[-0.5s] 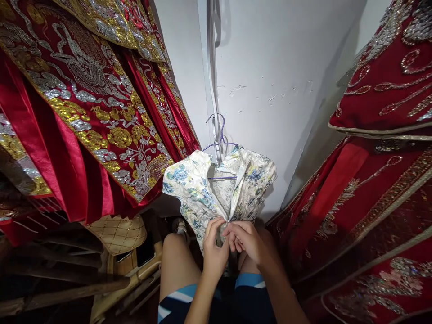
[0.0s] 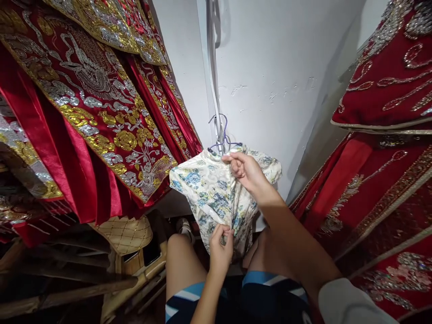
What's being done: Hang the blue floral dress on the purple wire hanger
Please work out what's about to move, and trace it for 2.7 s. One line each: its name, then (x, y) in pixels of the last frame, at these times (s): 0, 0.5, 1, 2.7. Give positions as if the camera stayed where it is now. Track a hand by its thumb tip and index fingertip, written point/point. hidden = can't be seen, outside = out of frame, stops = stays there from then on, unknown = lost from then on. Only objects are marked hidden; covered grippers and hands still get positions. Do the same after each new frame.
blue floral dress: (221, 198) (225, 200) (224, 198) (247, 241)
purple wire hanger: (223, 144) (223, 144) (217, 150) (220, 151)
left hand: (233, 230)/(234, 236) (227, 162)/(230, 160) unknown
right hand: (231, 156)/(227, 161) (233, 160)/(228, 172) (234, 207)/(232, 220) (268, 190)/(265, 204)

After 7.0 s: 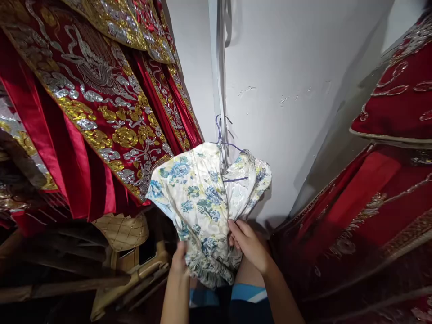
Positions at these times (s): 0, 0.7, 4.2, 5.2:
blue floral dress: (208, 212) (223, 213) (246, 257) (223, 210)
right hand: (229, 220)/(231, 235) (227, 236)/(229, 251) (259, 241)/(265, 247) (244, 179)/(246, 183)

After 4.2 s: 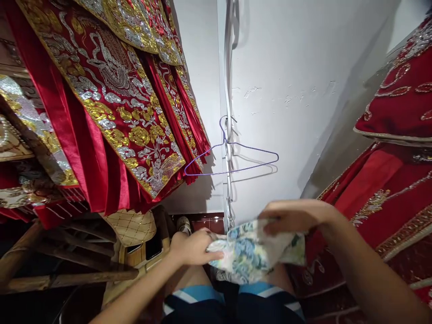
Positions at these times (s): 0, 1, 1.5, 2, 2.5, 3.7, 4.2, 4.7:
blue floral dress: (253, 250) (229, 207) (232, 204) (246, 197) (237, 200) (220, 199) (227, 199) (223, 209)
purple wire hanger: (230, 154) (238, 153) (233, 150) (231, 145) (227, 146) (248, 144) (239, 144) (232, 150)
left hand: (227, 256)/(211, 257) (195, 172)/(197, 175) (195, 161)/(203, 160) (195, 149)/(191, 155) (200, 155)/(197, 162) (189, 167)/(198, 168) (204, 200)/(202, 195) (200, 222)/(200, 219)
right hand: (267, 234)/(272, 240) (250, 177)/(252, 181) (263, 170)/(271, 147) (272, 165)/(277, 172) (259, 171)/(259, 175) (279, 175)/(285, 165) (271, 170)/(281, 161) (245, 220)/(230, 208)

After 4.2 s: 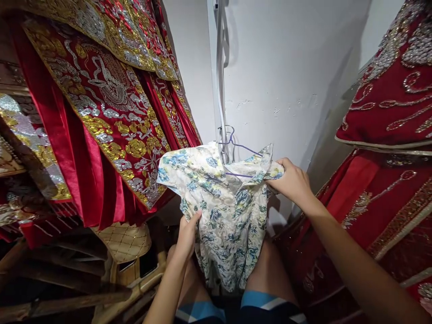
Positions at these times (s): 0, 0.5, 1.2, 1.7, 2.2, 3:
blue floral dress: (224, 207) (221, 217) (219, 213) (221, 214) (220, 214) (226, 205)
purple wire hanger: (234, 153) (227, 159) (231, 157) (233, 158) (232, 159) (227, 165)
left hand: (201, 210)/(199, 204) (198, 232)/(198, 229) (202, 242)/(204, 239) (219, 243)/(213, 234) (216, 244)/(211, 237) (239, 241)/(243, 247)
right hand: (265, 177)/(274, 169) (242, 228)/(227, 217) (238, 218)/(240, 231) (237, 217)/(240, 230) (242, 221)/(244, 233) (235, 167)/(236, 174)

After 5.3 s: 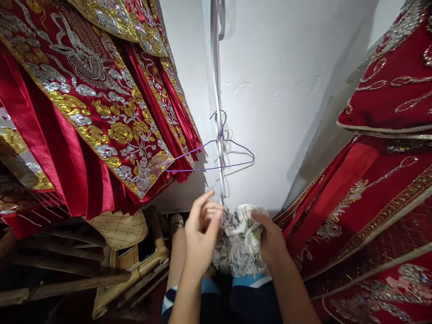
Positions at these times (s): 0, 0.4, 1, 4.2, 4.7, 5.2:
blue floral dress: (238, 243) (248, 254) (215, 203) (217, 213) (207, 206) (219, 197)
right hand: (247, 214)/(245, 218) (246, 242)/(255, 247) (238, 169)/(239, 174) (237, 226)/(234, 229) (222, 224)/(227, 239) (223, 224)/(223, 237)

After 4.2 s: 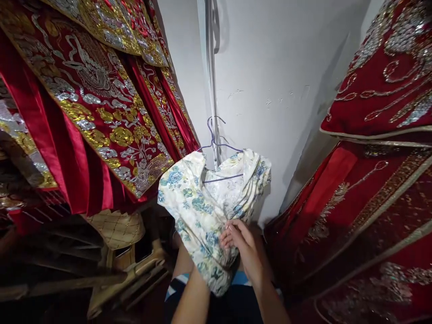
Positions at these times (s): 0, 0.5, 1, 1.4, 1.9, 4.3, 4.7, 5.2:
blue floral dress: (211, 214) (202, 207) (214, 199) (211, 195) (215, 199) (226, 225) (209, 199) (214, 200)
purple wire hanger: hidden (206, 156) (206, 156) (206, 156) (206, 156) (206, 156) (206, 156) (218, 156)
right hand: (229, 227)/(227, 229) (215, 225)/(221, 239) (216, 225)/(217, 237) (218, 160)/(218, 167) (215, 163)/(216, 172) (246, 192)/(248, 193) (232, 168)/(238, 174) (236, 174)/(245, 180)

